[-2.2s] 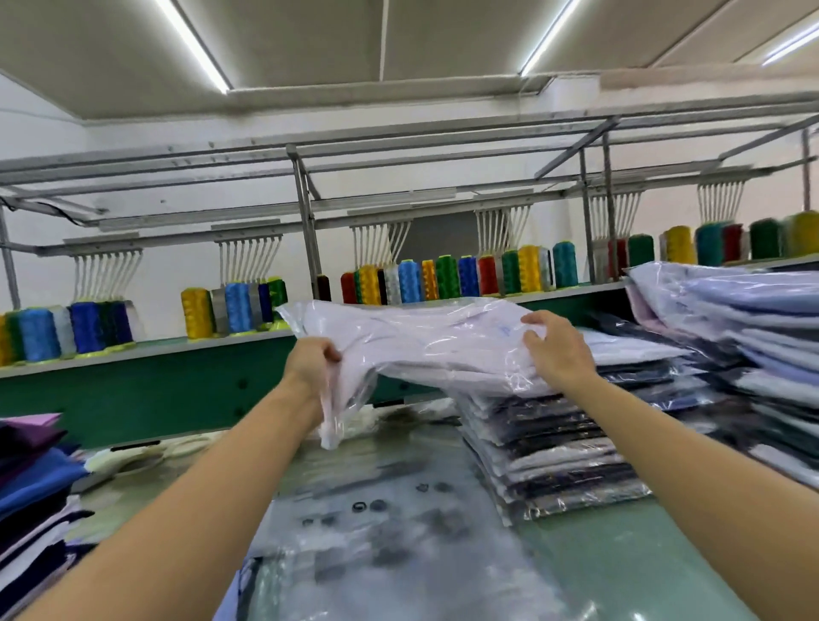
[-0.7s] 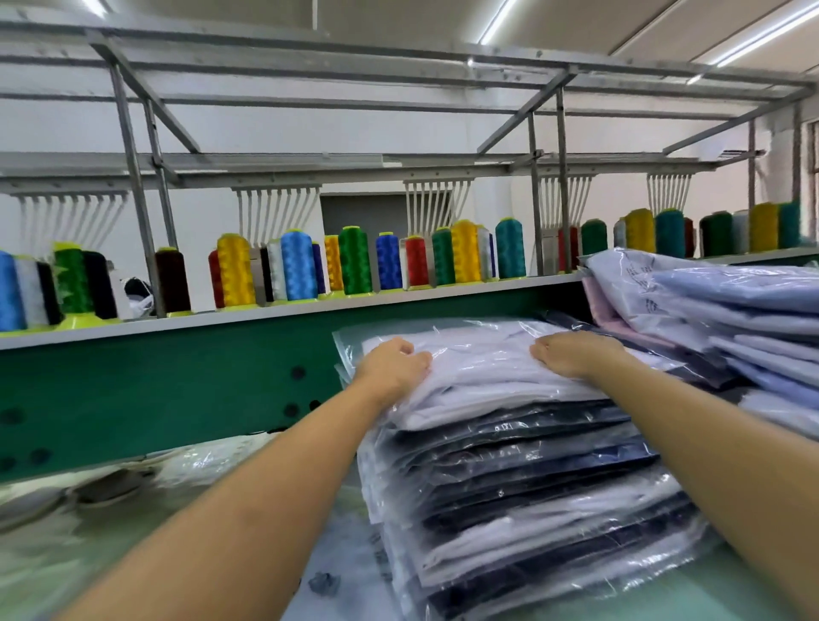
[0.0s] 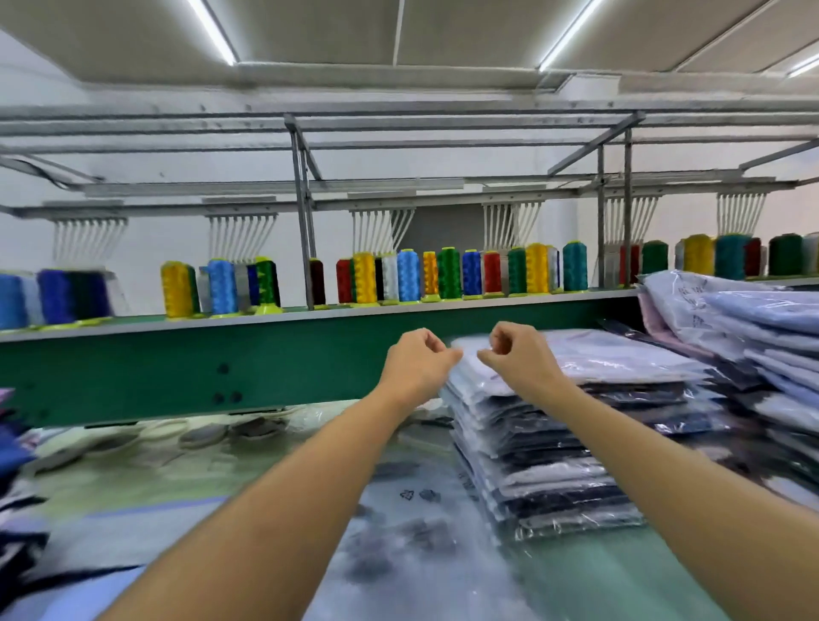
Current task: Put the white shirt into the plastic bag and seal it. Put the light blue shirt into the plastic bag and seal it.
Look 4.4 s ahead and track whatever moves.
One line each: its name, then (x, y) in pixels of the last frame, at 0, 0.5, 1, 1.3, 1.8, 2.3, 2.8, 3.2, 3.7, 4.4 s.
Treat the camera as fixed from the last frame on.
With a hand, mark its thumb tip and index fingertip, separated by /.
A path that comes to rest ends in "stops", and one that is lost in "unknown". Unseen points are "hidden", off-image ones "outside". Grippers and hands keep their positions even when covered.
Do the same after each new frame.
clear plastic zip bag: (409, 538) (409, 538) (409, 538) (409, 538) (369, 522) (378, 520) (375, 514) (375, 510) (393, 517) (399, 519)
left hand: (455, 350)/(442, 361) (376, 485)/(366, 514) outside/(344, 598) (362, 617)/(338, 576) (349, 605)/(352, 583) (336, 599)/(336, 611) (411, 602)/(407, 588) (399, 584)/(387, 584) (267, 601)/(284, 587) (303, 598)/(299, 571)
right hand: (481, 358)/(498, 359) (391, 506)/(408, 501) outside (434, 580)/(438, 582) (462, 581)/(449, 572) (454, 565)/(456, 555) (445, 577)/(424, 556) (449, 581)/(433, 556) (493, 559)/(484, 539) (511, 554)/(499, 541)

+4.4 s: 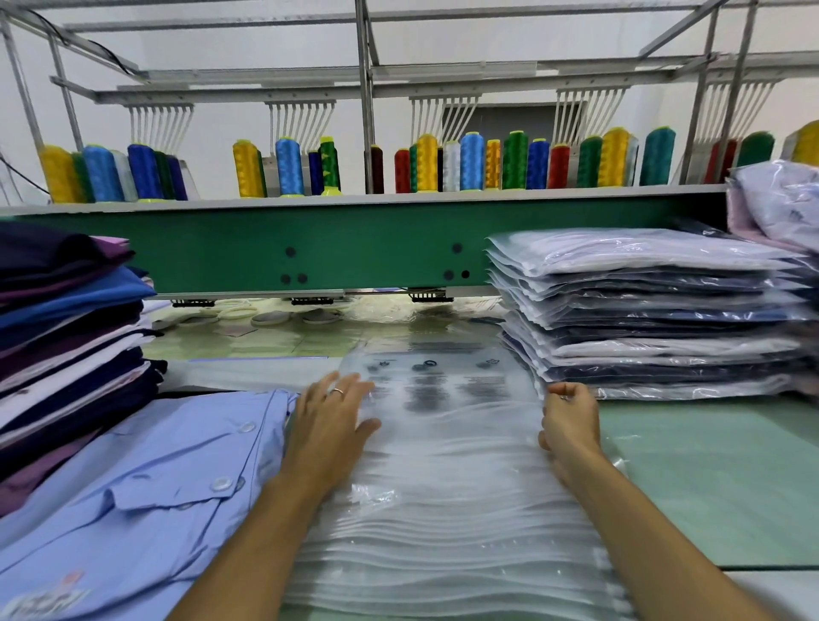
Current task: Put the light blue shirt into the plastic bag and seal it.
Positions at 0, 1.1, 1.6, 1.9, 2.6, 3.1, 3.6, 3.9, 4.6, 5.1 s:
light blue folded shirt: (148, 497) (148, 497) (148, 497) (148, 497) (148, 497) (148, 497) (148, 497) (140, 508) (173, 509) (160, 512)
left hand: (376, 415)/(371, 397) (364, 398)/(379, 404) (359, 419)/(375, 363) (345, 414)/(370, 386) (348, 431)/(382, 413) (387, 441)/(393, 422) (411, 429)/(380, 418) (283, 444)/(263, 411) (195, 427)/(176, 438) (191, 415)/(162, 432)
right hand: (558, 407)/(548, 396) (518, 416)/(477, 405) (535, 423)/(514, 360) (538, 416)/(524, 386) (519, 406)/(514, 411) (477, 427)/(469, 412) (454, 418)/(450, 409) (372, 415)/(357, 405) (248, 450)/(254, 461) (187, 424)/(185, 450)

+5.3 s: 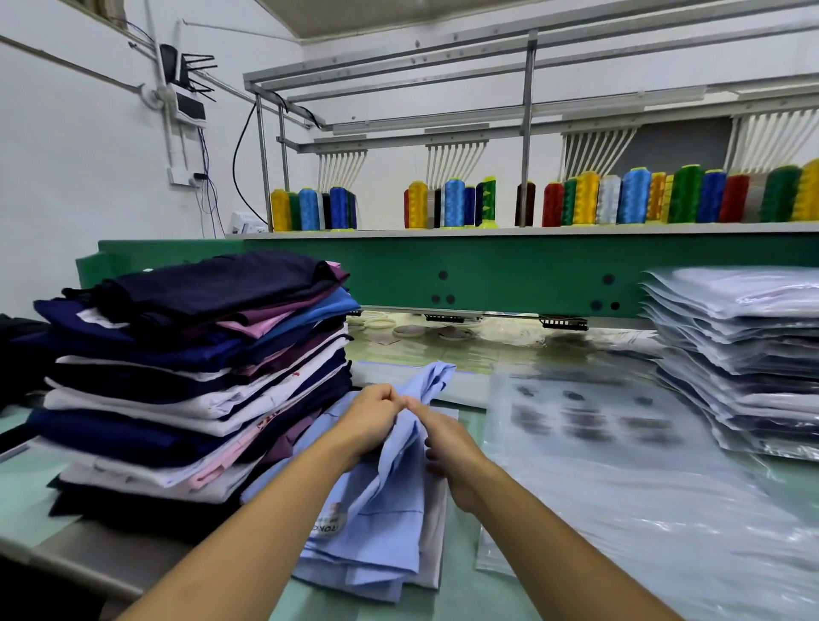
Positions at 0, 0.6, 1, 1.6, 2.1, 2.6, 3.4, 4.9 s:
light blue folded shirt: (381, 480) (424, 482) (437, 483) (496, 442) (598, 387) (720, 400) (666, 385) (684, 418)
clear plastic zip bag: (591, 424) (591, 424) (591, 424) (591, 424) (591, 424) (587, 423) (555, 410) (595, 395)
left hand: (402, 403)/(395, 411) (385, 442)/(358, 438) (402, 441)/(402, 426) (511, 402)/(526, 411) (613, 369)/(554, 315) (581, 466)/(562, 450) (519, 398)/(520, 412) (659, 346)/(646, 359)
right hand: (407, 397)/(398, 423) (474, 415)/(472, 412) (476, 458)/(448, 423) (497, 387)/(499, 382) (583, 364)/(576, 339) (707, 392)/(641, 369) (711, 416)/(657, 405) (654, 379)/(647, 387)

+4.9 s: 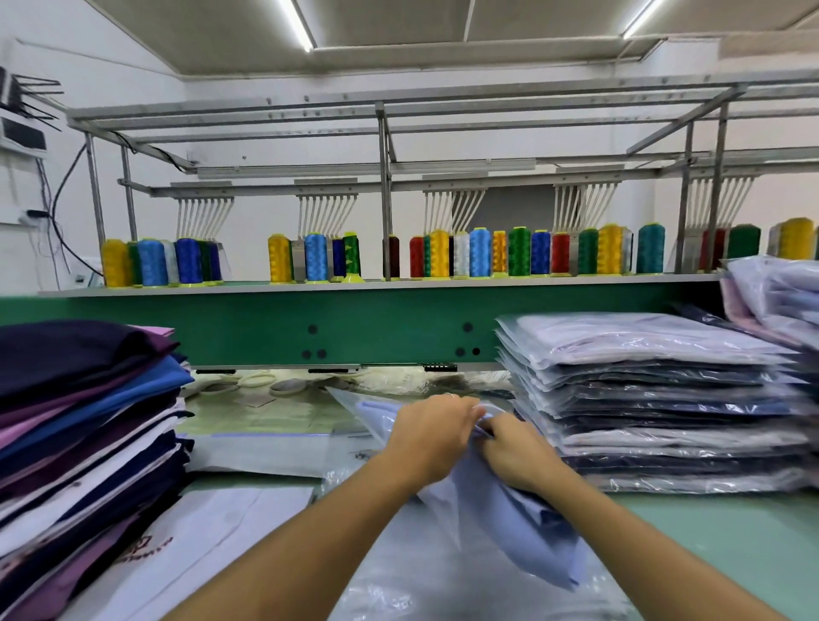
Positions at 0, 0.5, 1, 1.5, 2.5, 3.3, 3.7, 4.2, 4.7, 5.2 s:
light blue folded shirt: (493, 487) (452, 490) (447, 469) (431, 477) (435, 476) (439, 491) (439, 495) (435, 498) (442, 492) (442, 492)
clear plastic zip bag: (442, 455) (449, 456) (430, 457) (430, 471) (436, 475) (437, 489) (437, 494) (436, 498) (441, 491) (441, 491)
left hand: (477, 409)/(471, 420) (420, 495)/(432, 430) (403, 536)/(407, 460) (389, 534)/(385, 455) (377, 522)/(381, 503) (342, 574)/(378, 540) (355, 566)/(340, 576) (397, 461)/(391, 443) (427, 443)/(428, 422) (416, 440)/(392, 427)
right hand: (481, 439)/(475, 448) (456, 446)/(444, 446) (440, 431)/(435, 427) (430, 490)/(439, 473) (481, 503)/(480, 488) (552, 561)/(484, 550) (536, 575)/(525, 565) (480, 462)/(484, 436) (431, 441)/(432, 420) (444, 438)/(469, 422)

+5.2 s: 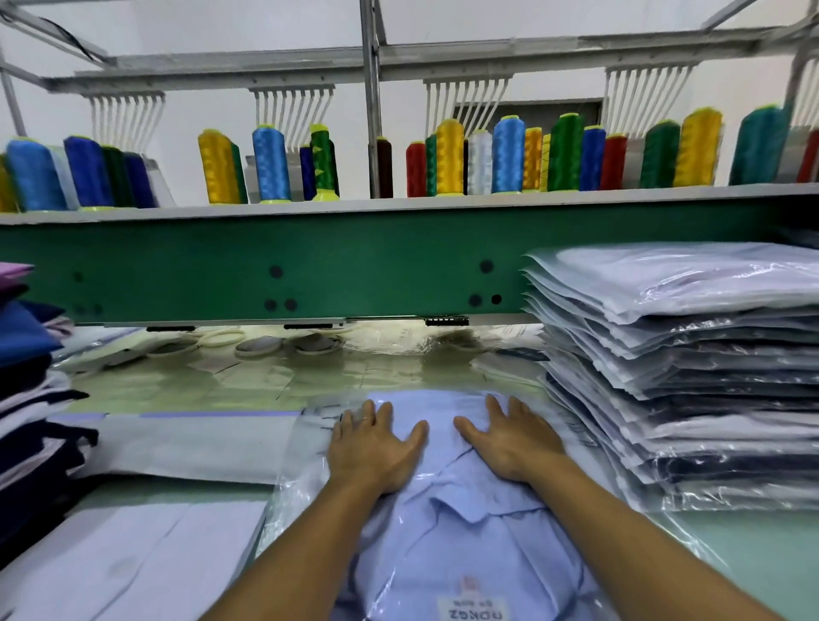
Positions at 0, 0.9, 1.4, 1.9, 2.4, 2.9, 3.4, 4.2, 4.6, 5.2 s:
light blue folded shirt: (461, 512) (461, 512) (461, 512) (479, 533) (486, 545) (484, 526) (456, 513) (448, 502) (448, 499) (442, 498)
clear plastic zip bag: (457, 508) (457, 508) (457, 508) (472, 529) (478, 540) (478, 522) (455, 510) (443, 497) (443, 494) (437, 493)
left hand: (420, 424)/(386, 403) (415, 595)/(388, 524) (313, 582)/(275, 548) (360, 620)/(377, 585) outside/(409, 562) (352, 589)/(348, 547) (290, 553)/(281, 524) (256, 553)/(239, 516) (245, 562)/(228, 515) (207, 536)/(225, 573)
right hand: (460, 419)/(491, 394) (469, 606)/(469, 526) (557, 575)/(560, 526) outside outside outside (515, 617)/outside (598, 576)/(632, 608) (617, 569)/(656, 600) (625, 567)/(667, 611)

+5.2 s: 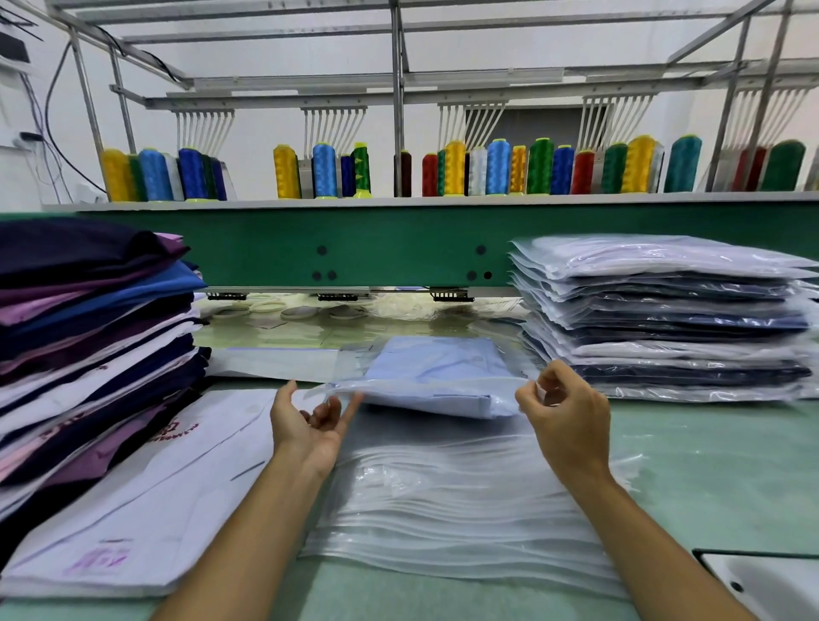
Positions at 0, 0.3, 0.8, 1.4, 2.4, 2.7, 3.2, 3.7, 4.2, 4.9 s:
light blue folded shirt: (438, 378) (433, 380) (442, 379) (441, 293) (479, 225) (545, 239) (611, 235) (636, 241) (637, 243) (677, 218)
clear plastic zip bag: (435, 379) (431, 382) (436, 379) (436, 290) (472, 227) (541, 239) (606, 235) (631, 243) (634, 244) (672, 220)
left hand: (311, 377)/(319, 398) (401, 372)/(404, 386) (389, 367)/(363, 358) (411, 263)/(416, 244) (389, 193)/(393, 193) (441, 210)/(436, 176) (513, 215)/(524, 207) (540, 229)/(550, 227) (543, 238)/(542, 237) (528, 213)/(512, 222)
right hand: (528, 390)/(541, 399) (496, 388)/(502, 405) (480, 389)/(487, 404) (494, 340)/(498, 355) (577, 222)/(579, 232) (642, 224)/(646, 234) (704, 217)/(716, 204) (725, 222)/(714, 225) (748, 211)/(731, 210) (573, 220)/(589, 222)

